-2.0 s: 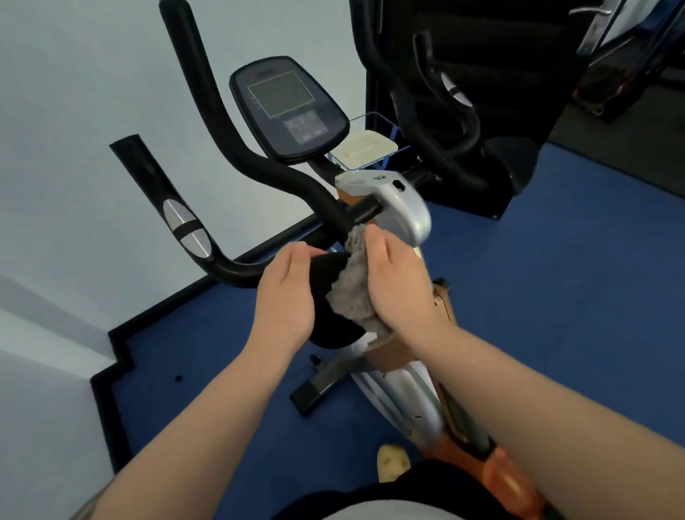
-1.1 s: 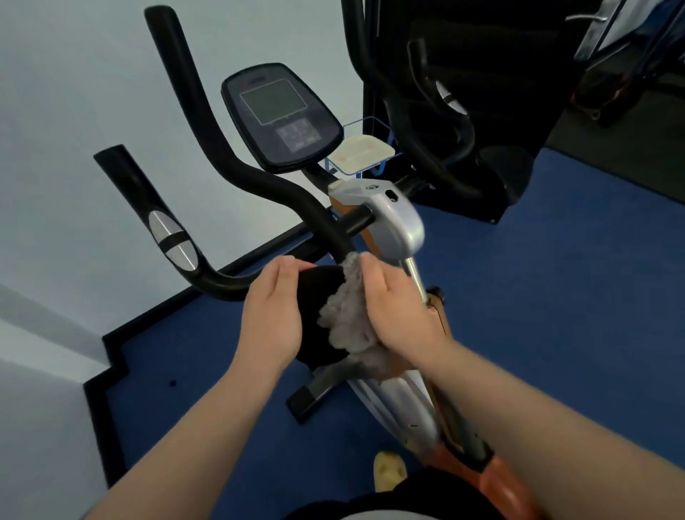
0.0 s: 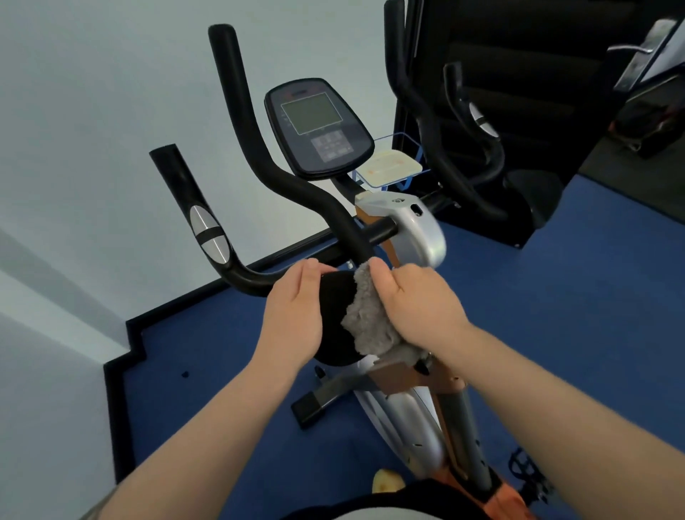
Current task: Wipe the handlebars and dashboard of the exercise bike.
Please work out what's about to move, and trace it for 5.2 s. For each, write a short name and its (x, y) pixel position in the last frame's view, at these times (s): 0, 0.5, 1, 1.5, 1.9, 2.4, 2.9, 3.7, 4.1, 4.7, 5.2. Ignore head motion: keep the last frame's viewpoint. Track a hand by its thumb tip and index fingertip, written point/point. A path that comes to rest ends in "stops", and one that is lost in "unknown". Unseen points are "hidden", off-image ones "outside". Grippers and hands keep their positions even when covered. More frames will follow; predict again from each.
gray cleaning cloth: (369, 316) (345, 234) (347, 232) (309, 232) (297, 272) (261, 292) (189, 242) (186, 216) (182, 208) (227, 273) (277, 295)
left hand: (307, 257)/(340, 273) (295, 216)/(299, 237) (286, 229)/(277, 258) (228, 213)/(251, 230) (220, 240)/(241, 242) (226, 242)/(214, 192) (173, 145)/(205, 148) (177, 150)/(206, 140) (169, 147)/(201, 140) (219, 212)/(227, 233) (220, 212)/(228, 234)
right hand: (382, 259)/(384, 290) (340, 205)/(345, 212) (340, 219)/(354, 219) (296, 228)/(297, 220) (287, 266)/(280, 261) (256, 263)/(266, 272) (188, 195)/(208, 207) (196, 174)/(213, 183) (188, 194)/(208, 184) (222, 265)/(249, 263) (267, 295)/(267, 270)

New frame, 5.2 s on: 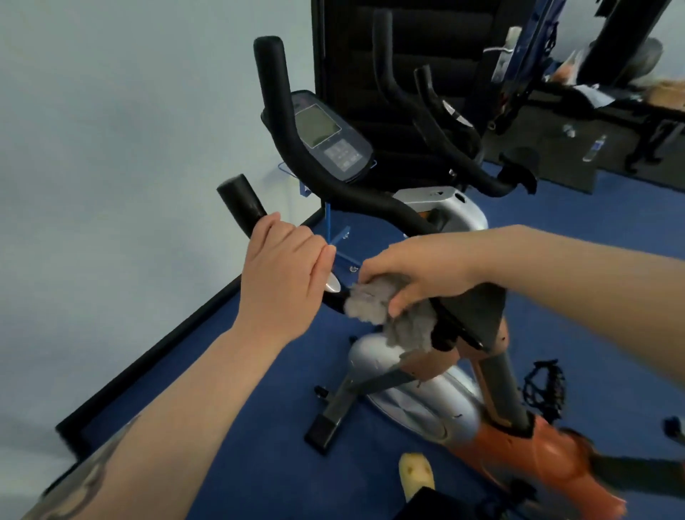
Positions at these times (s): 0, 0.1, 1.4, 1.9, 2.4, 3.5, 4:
gray cleaning cloth: (389, 309) (393, 293) (384, 322) (365, 320) (289, 283) (261, 259) (297, 288)
left hand: (319, 237)/(315, 261) (321, 236)/(315, 261) (307, 240)/(314, 265) (290, 222)/(289, 227) (258, 197)/(275, 180) (246, 162)/(245, 193) (242, 160)/(252, 193)
right hand: (382, 312)/(360, 288) (398, 301)/(365, 283) (347, 320)/(370, 302) (322, 296)/(359, 296) (280, 236)/(299, 253) (267, 209)/(267, 191) (252, 234)/(279, 239)

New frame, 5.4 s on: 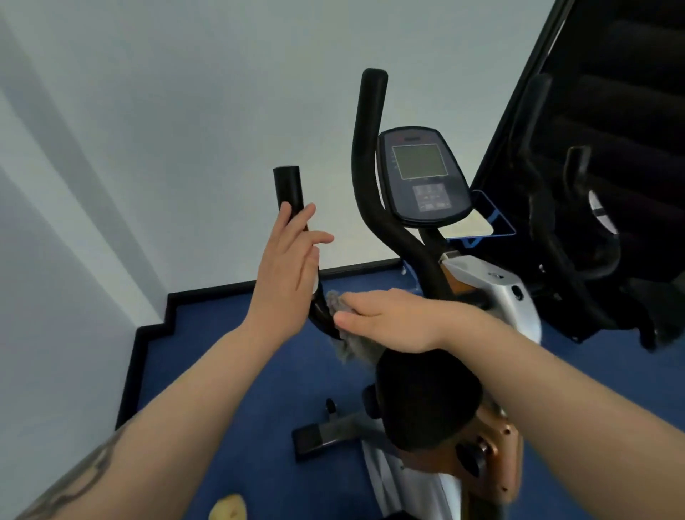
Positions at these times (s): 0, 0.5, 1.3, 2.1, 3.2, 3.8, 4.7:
gray cleaning cloth: (353, 338) (336, 335) (342, 339) (340, 334) (336, 336) (306, 323) (307, 286)
left hand: (309, 244)/(329, 238) (309, 244)/(330, 239) (309, 244)/(331, 241) (310, 248)/(333, 234) (310, 248)/(334, 234) (308, 201)/(314, 159) (290, 205)/(285, 156)
right hand: (329, 312)/(345, 331) (321, 305)/(342, 323) (322, 311)/(337, 320) (321, 302)/(343, 318) (319, 310)/(342, 318) (311, 277)/(312, 281) (308, 211)/(303, 242)

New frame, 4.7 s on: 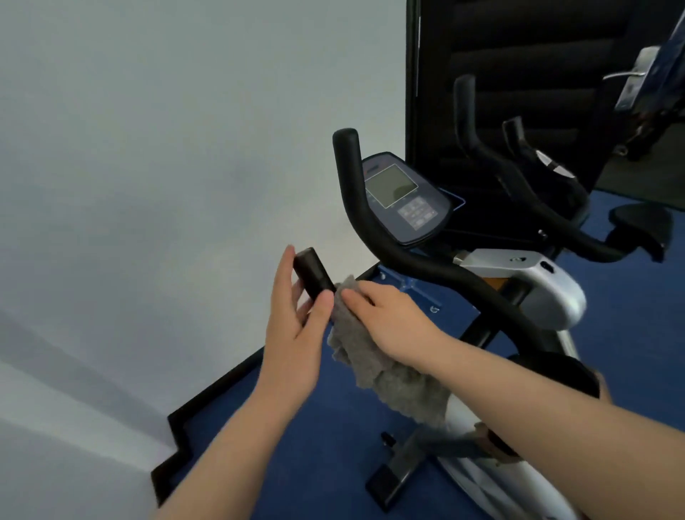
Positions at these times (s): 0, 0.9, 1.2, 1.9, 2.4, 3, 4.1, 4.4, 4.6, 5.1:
gray cleaning cloth: (377, 359) (378, 431) outside outside outside (285, 519) (370, 368) (427, 384) (446, 362) (445, 381)
left hand: (330, 291)/(299, 246) (361, 398)/(336, 379) (285, 493)/(286, 488) outside outside outside/(323, 518) (333, 336)/(341, 338) (379, 367)/(396, 377) (354, 330)/(372, 334) (362, 331)/(364, 300)
right hand: (340, 286)/(348, 317) (335, 381)/(314, 391) (319, 474)/(293, 479) outside (258, 471)/(261, 471) (264, 434)/(257, 451) (344, 345)/(344, 318) (407, 386)/(398, 367) (433, 371)/(453, 360) (415, 365)/(427, 369)

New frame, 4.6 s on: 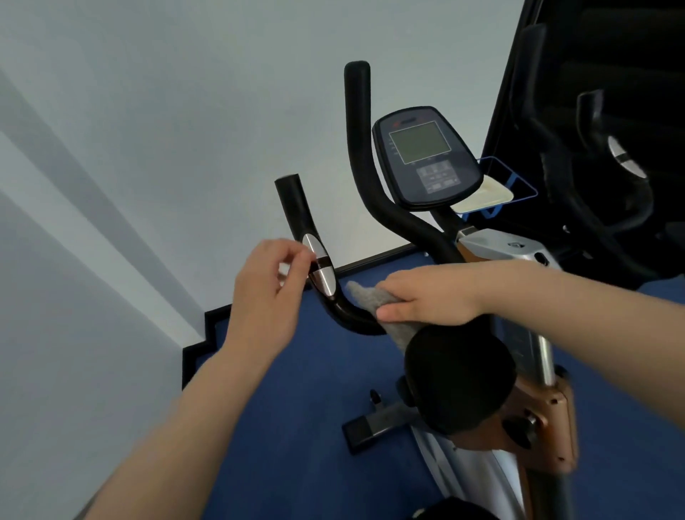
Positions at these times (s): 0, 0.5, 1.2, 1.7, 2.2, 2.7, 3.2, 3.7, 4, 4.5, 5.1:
gray cleaning cloth: (385, 311) (381, 329) (320, 293) (287, 221) (282, 221) (286, 236) (341, 317) (389, 324) (393, 326) (359, 333) (339, 318)
left hand: (303, 251)/(316, 260) (318, 259)/(334, 236) (283, 200)/(301, 172) (276, 182)/(294, 168) (265, 184)/(286, 175) (268, 183)/(287, 177) (307, 253)/(305, 211) (313, 258)/(309, 216) (324, 268)/(310, 228) (322, 271)/(310, 231) (297, 229)/(285, 187)
right hand: (368, 313)/(395, 312) (355, 302)/(374, 315) (300, 269)/(322, 272) (314, 182)/(309, 197) (297, 180)/(299, 202) (288, 192)/(303, 205) (322, 305)/(344, 297) (377, 324)/(383, 317) (382, 323)/(387, 317) (340, 319)/(358, 316) (315, 284)/(331, 295)

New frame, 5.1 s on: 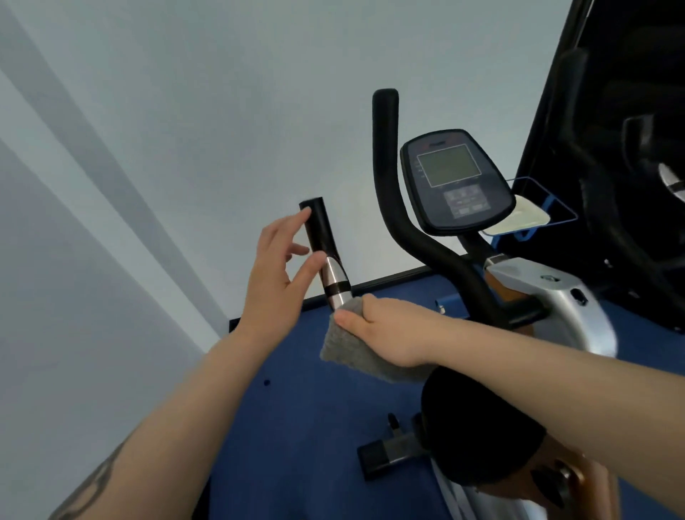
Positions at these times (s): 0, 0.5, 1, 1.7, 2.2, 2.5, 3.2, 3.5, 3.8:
gray cleaning cloth: (356, 345) (318, 269) (322, 256) (360, 343) (392, 350) (415, 313) (470, 355) (507, 399) (509, 407)
left hand: (319, 252)/(310, 211) (293, 215)/(311, 196) (291, 212)/(310, 199) (342, 261)/(359, 233) (354, 274)/(373, 259) (364, 278)/(383, 265) (437, 372)/(450, 353) (429, 371)/(453, 379) (426, 369)/(449, 378)
right hand: (334, 309)/(350, 320) (309, 223)/(319, 234) (308, 199)/(308, 197) (333, 312)/(348, 306) (383, 341)/(400, 341) (402, 283)/(411, 298) (475, 335)/(483, 327) (523, 389)/(527, 403) (538, 398)/(516, 410)

